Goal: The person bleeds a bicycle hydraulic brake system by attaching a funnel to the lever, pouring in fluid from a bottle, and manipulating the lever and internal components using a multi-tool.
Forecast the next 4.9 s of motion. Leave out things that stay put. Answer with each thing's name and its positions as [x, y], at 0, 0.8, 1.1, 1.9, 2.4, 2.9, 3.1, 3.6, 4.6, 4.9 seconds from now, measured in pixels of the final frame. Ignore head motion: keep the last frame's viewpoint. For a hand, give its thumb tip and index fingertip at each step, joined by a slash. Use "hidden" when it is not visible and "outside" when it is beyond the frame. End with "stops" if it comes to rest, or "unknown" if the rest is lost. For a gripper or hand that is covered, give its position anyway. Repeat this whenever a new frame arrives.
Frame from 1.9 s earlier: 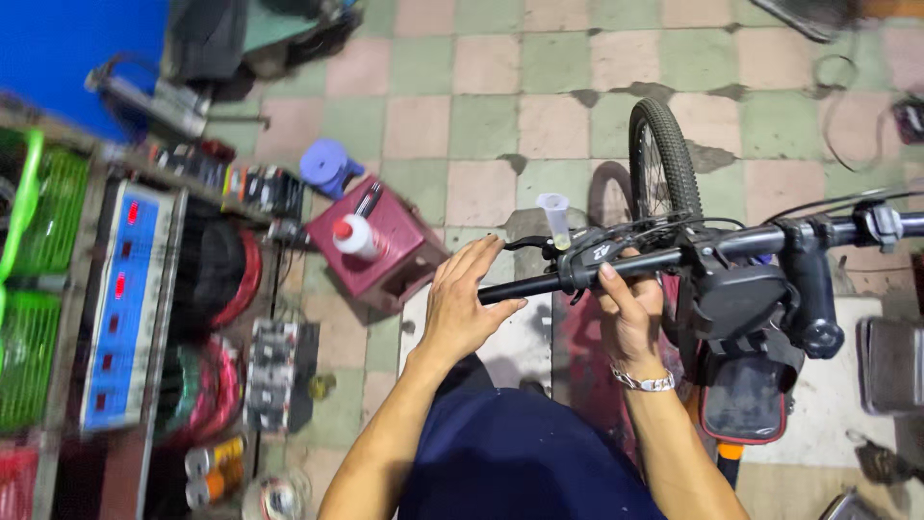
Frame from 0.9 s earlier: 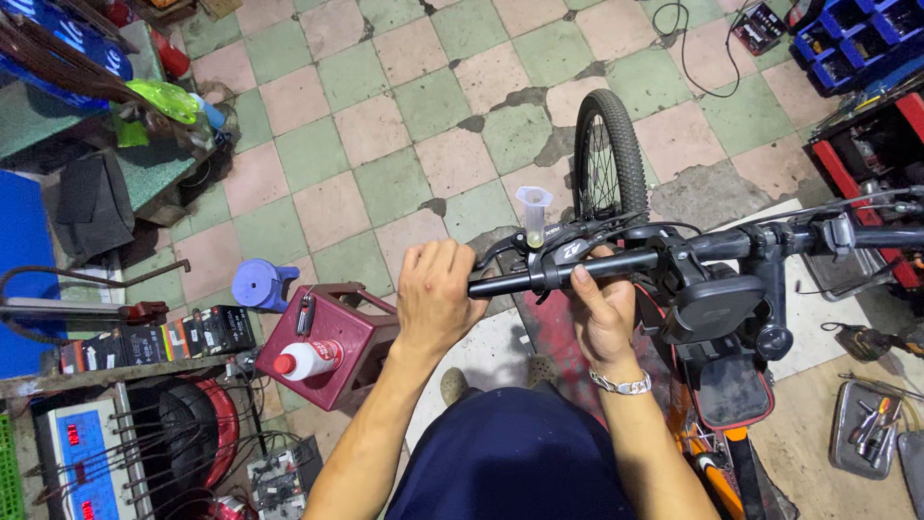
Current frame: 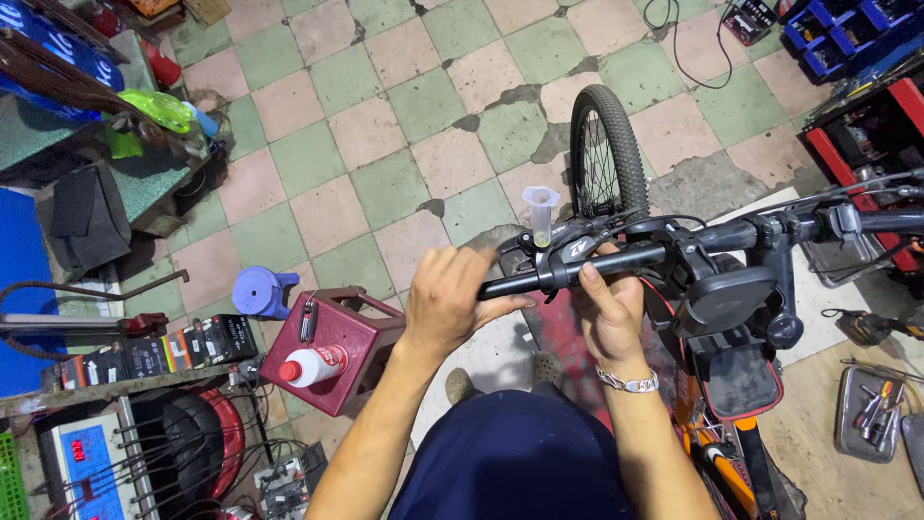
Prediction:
left hand: [531, 309]/[495, 253] [537, 304]/[476, 271] [542, 303]/[481, 274] [538, 306]/[486, 245] [536, 313]/[486, 271] [503, 317]/[467, 264] [502, 317]/[474, 278] [501, 322]/[442, 223] [502, 316]/[439, 225] [498, 316]/[446, 243]

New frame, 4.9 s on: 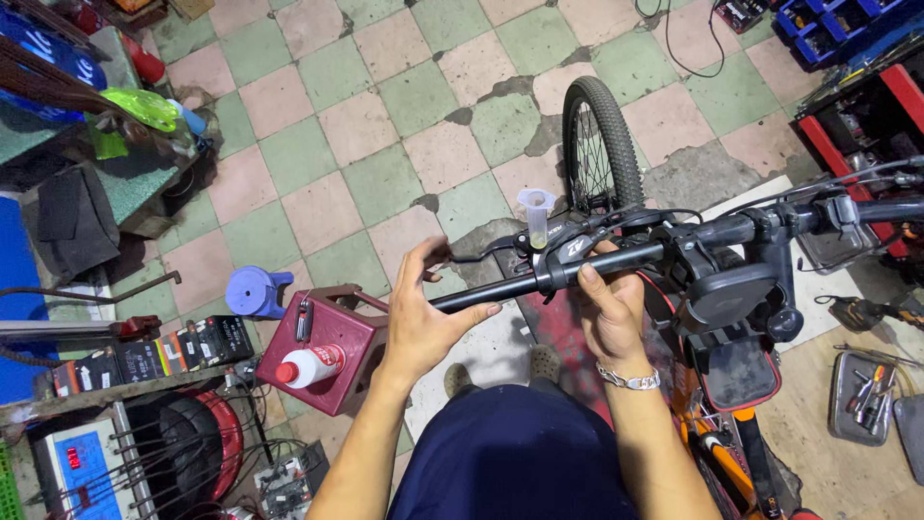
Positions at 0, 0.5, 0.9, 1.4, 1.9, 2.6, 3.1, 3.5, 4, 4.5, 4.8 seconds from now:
left hand: [496, 310]/[441, 238] [499, 308]/[420, 227] [499, 309]/[434, 220] [499, 309]/[442, 248] [498, 311]/[434, 229] [501, 314]/[427, 213] [498, 311]/[453, 266] [501, 315]/[417, 221] [499, 313]/[447, 254] [501, 315]/[428, 229] [501, 313]/[441, 223]

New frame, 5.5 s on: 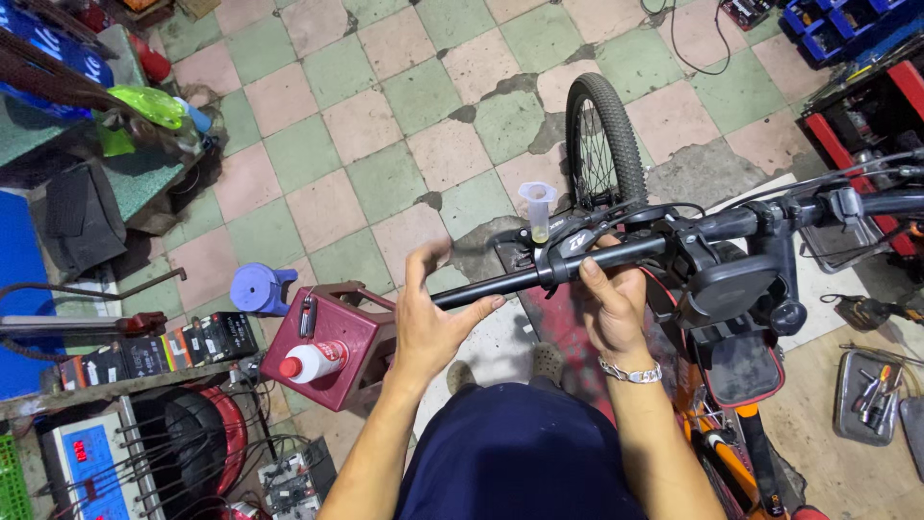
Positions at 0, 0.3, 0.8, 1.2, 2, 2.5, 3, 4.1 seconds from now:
left hand: [501, 300]/[440, 249] [502, 304]/[439, 219] [497, 303]/[449, 278] [500, 308]/[425, 217] [496, 303]/[448, 280] [497, 309]/[427, 219] [495, 305]/[445, 248] [491, 307]/[445, 249]

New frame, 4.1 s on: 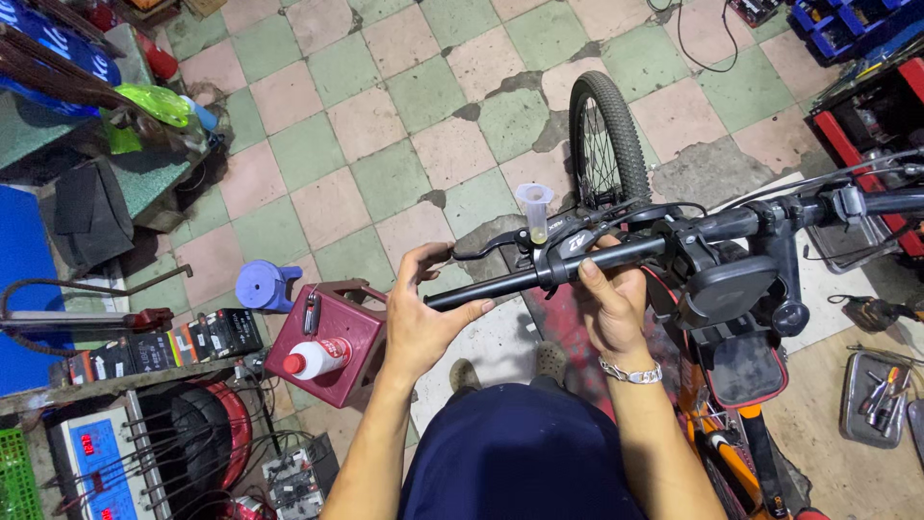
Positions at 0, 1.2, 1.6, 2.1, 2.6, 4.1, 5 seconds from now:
left hand: [490, 305]/[445, 246] [492, 306]/[443, 233] [489, 304]/[439, 294] [491, 309]/[442, 218] [486, 305]/[444, 260] [487, 307]/[438, 303] [493, 311]/[447, 240]

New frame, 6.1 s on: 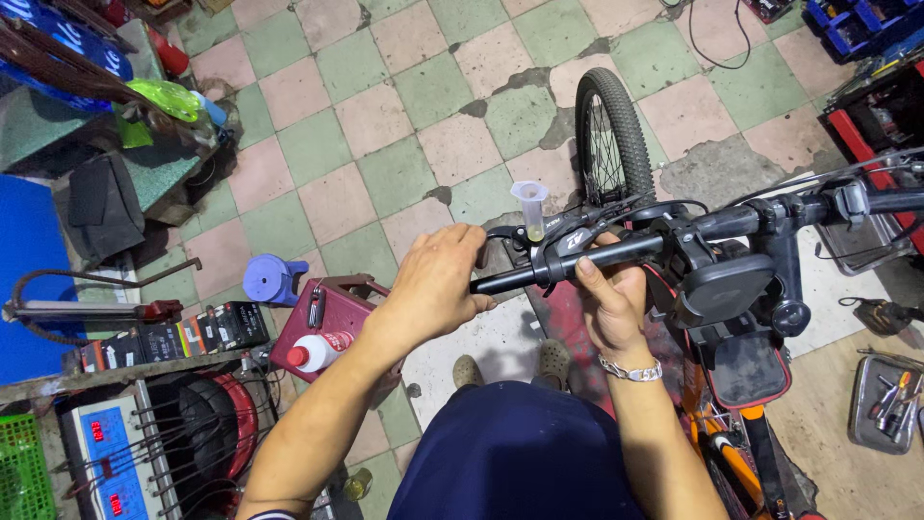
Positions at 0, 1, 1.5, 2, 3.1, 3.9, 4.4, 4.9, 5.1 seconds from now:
black bicycle brake lever: [500, 233] [496, 248] [487, 235] [492, 251] [492, 252] [484, 236] [491, 253] [484, 234] [486, 238]
left hand: [492, 306]/[480, 252] [492, 306]/[474, 267] [486, 311]/[455, 220] [486, 302]/[443, 247] [483, 301]/[444, 268] [488, 303]/[442, 221] [483, 301]/[448, 273] [487, 302]/[439, 214] [484, 302]/[438, 229]

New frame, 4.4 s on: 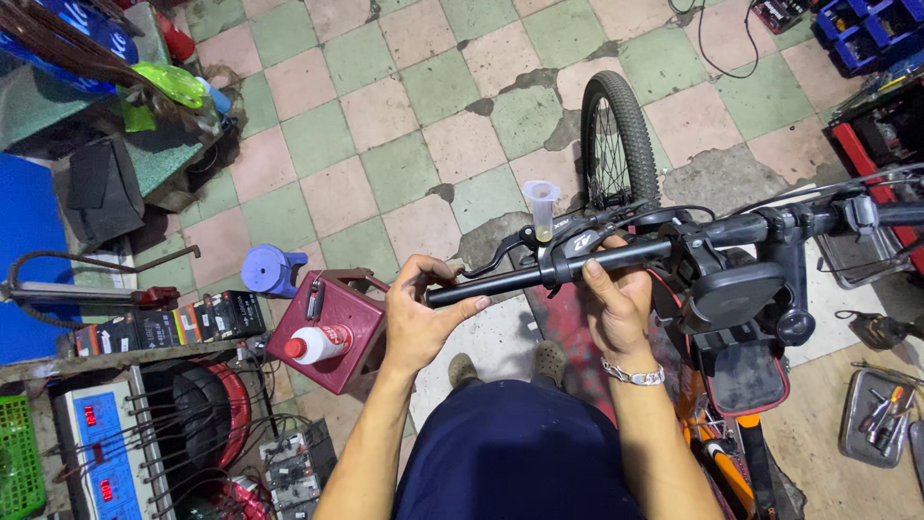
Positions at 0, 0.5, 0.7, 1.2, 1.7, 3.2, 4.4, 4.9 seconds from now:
black bicycle brake lever: [498, 251] [493, 233] [494, 236] [498, 251] [492, 234] [495, 250] [499, 254] [493, 235]
left hand: [488, 300]/[454, 270] [493, 301]/[447, 211] [490, 301]/[446, 226] [486, 302]/[447, 273] [492, 301]/[448, 221] [489, 301]/[447, 272] [488, 301]/[437, 294] [504, 303]/[454, 219]

